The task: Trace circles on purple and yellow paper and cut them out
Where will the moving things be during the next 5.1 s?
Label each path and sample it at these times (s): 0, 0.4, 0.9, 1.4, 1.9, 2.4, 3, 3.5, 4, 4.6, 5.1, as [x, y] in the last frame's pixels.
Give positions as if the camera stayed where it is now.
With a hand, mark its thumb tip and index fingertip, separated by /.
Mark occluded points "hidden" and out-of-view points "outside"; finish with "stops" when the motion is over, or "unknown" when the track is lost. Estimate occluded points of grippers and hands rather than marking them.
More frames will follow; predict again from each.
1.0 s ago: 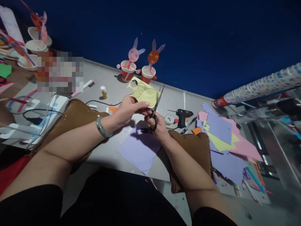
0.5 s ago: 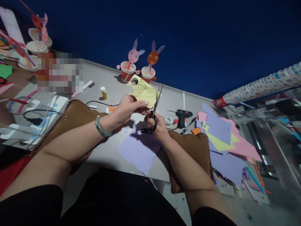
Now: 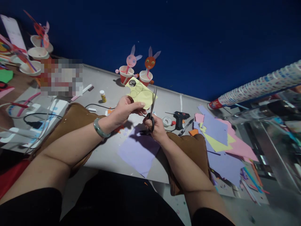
yellow paper with traced circles: [141, 94] [140, 92] [140, 91] [140, 91] [139, 89] [139, 89] [139, 87] [140, 89] [142, 90] [143, 92] [143, 92]
left hand: [147, 104]/[145, 104] [146, 102]/[145, 101] [145, 101]/[143, 98] [144, 101]/[143, 97] [142, 100]/[142, 95] [141, 99]/[141, 93] [140, 97]/[139, 92] [141, 99]/[140, 95] [143, 101]/[141, 97] [143, 103]/[142, 99] [143, 104]/[142, 99]

